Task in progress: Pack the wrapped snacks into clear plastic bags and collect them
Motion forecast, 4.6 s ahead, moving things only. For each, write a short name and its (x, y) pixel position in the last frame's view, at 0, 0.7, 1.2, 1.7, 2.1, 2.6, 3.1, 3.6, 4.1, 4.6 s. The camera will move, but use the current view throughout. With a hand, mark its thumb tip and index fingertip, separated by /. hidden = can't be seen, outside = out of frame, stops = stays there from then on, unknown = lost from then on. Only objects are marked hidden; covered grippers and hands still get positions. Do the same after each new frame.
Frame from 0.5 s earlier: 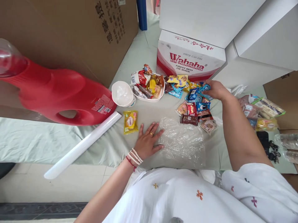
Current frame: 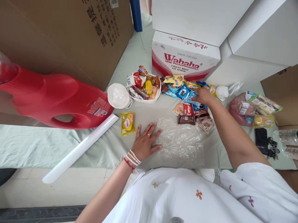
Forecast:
light blue biscuit packets: (189, 95) (188, 129) (175, 147) (179, 147) (179, 147) (179, 147) (176, 147) (176, 143) (181, 144) (178, 144)
clear plastic wrap: (180, 141) (180, 141) (180, 141) (175, 142) (175, 136) (174, 137) (172, 142) (174, 141) (180, 140) (184, 143)
right hand: (191, 100)/(193, 93) (188, 131)/(186, 122) (174, 152)/(170, 141) (188, 172)/(184, 156) (194, 140)/(193, 141) (173, 128)/(170, 120) (178, 140)/(176, 138) (179, 151)/(170, 148) (181, 152)/(174, 152) (192, 151)/(190, 153)

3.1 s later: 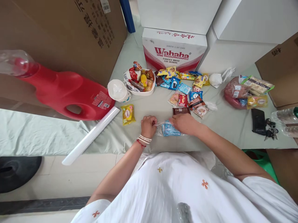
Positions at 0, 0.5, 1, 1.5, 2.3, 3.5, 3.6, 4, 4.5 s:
light blue biscuit packets: (170, 129) (171, 127) (176, 128) (174, 129) (174, 130) (270, 99) (275, 90) (254, 89) (259, 91)
clear plastic wrap: (169, 129) (171, 128) (177, 127) (180, 129) (181, 132) (267, 99) (273, 90) (251, 89) hidden
left hand: (154, 125)/(156, 125) (153, 128)/(152, 125) (169, 127)/(172, 126) (170, 128)/(164, 120) (171, 128)/(166, 122) (165, 137)/(166, 132) (162, 138)/(164, 134) stops
right hand: (174, 125)/(172, 124) (176, 136)/(167, 134) (177, 136)/(171, 136) (187, 134)/(186, 137) (198, 139)/(194, 137) (276, 101)/(280, 92) (282, 91)/(284, 81) (263, 86)/(267, 80) (215, 109)/(214, 109)

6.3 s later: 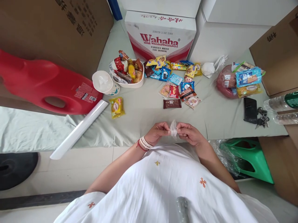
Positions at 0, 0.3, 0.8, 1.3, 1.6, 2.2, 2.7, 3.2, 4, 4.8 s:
crumpled clear plastic wrap: (173, 129) (174, 130) (175, 116) (175, 116) (178, 121) (170, 123) (157, 112) (165, 117) (173, 123) (178, 122)
left hand: (172, 133)/(167, 132) (162, 127)/(157, 127) (168, 120)/(164, 124) (173, 118)/(169, 119) (175, 122)/(172, 124) (163, 118)/(160, 116) (145, 106)/(146, 112) (151, 115)/(154, 111) (166, 121)/(164, 122) (172, 134)/(169, 134)
right hand: (178, 132)/(180, 132) (185, 128)/(187, 129) (179, 125)/(180, 128) (178, 130)/(179, 133) (183, 125)/(185, 121) (179, 123)/(180, 124) (184, 134)/(185, 136) (168, 116)/(169, 114) (183, 112)/(186, 115) (191, 111)/(192, 113)

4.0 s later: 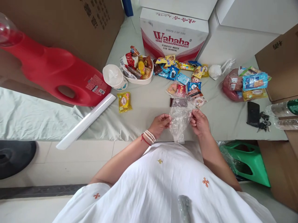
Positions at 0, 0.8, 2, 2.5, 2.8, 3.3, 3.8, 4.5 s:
crumpled clear plastic wrap: (180, 120) (184, 120) (190, 118) (193, 122) (198, 122) (188, 126) (171, 121) (167, 120)
left hand: (174, 117)/(170, 119) (178, 132)/(174, 132) (176, 129)/(172, 129) (172, 123)/(170, 117) (185, 119)/(182, 121) (182, 113)/(183, 120) (167, 122)/(163, 109) (152, 107)/(147, 105)
right hand: (191, 110)/(193, 113) (198, 110)/(198, 113) (176, 128)/(177, 130) (184, 132)/(187, 133) (188, 134)/(190, 136) (194, 127)/(195, 118) (172, 114)/(170, 115) (188, 116)/(189, 113)

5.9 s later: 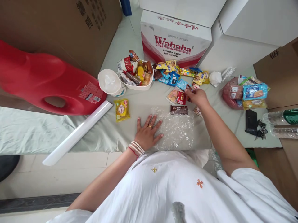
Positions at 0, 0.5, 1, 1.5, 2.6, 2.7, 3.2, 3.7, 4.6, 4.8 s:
crumpled clear plastic wrap: (174, 129) (174, 130) (175, 130) (170, 131) (165, 121) (166, 119) (169, 119) (175, 125) stops
red and brown snack packets: (182, 98) (188, 96) (205, 94) (174, 129) (175, 126) (175, 126) (176, 126) (172, 127) (172, 127) (175, 125)
left hand: (162, 134)/(162, 121) (162, 135)/(161, 120) (164, 135)/(161, 119) (155, 142)/(159, 127) (153, 142)/(160, 140) (165, 143)/(175, 137) (166, 131)/(173, 127) (163, 133)/(167, 134) (167, 125)/(170, 122) (170, 125)/(171, 122)
right hand: (185, 90)/(189, 97) (186, 99)/(192, 95) (197, 98)/(200, 88) (175, 136)/(172, 121) (189, 119)/(191, 123) (189, 119)/(191, 123) (171, 110)/(168, 104) (178, 132)/(168, 130) (174, 134)/(166, 135) (180, 130)/(174, 127)

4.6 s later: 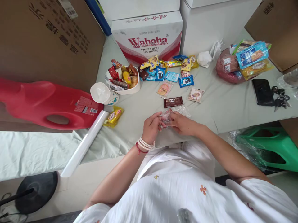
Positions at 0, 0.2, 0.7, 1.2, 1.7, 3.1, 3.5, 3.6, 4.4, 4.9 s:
crumpled clear plastic wrap: (172, 116) (172, 115) (167, 114) (189, 105) hidden hidden hidden hidden hidden hidden
red and brown snack packets: (166, 118) (169, 116) (167, 114) (189, 104) hidden (243, 27) (243, 27) (243, 27) hidden hidden
red bowl of wrapped snacks: (231, 66) (231, 66) (231, 66) (231, 66) (231, 66) (243, 57) (248, 44) (244, 40) (241, 35) (241, 35)
white tub of assorted snacks: (123, 79) (123, 79) (123, 79) (123, 79) (123, 79) (123, 79) (123, 79) (123, 79) (123, 79) (140, 89)
left hand: (161, 118)/(165, 115) (166, 118)/(167, 115) (166, 118)/(163, 116) (168, 131)/(169, 119) (148, 138)/(154, 134) (150, 138)/(156, 134) (151, 139)/(156, 134) unknown
right hand: (172, 126)/(164, 129) (176, 120)/(169, 119) (169, 119)/(167, 116) (196, 105)/(192, 99) unknown

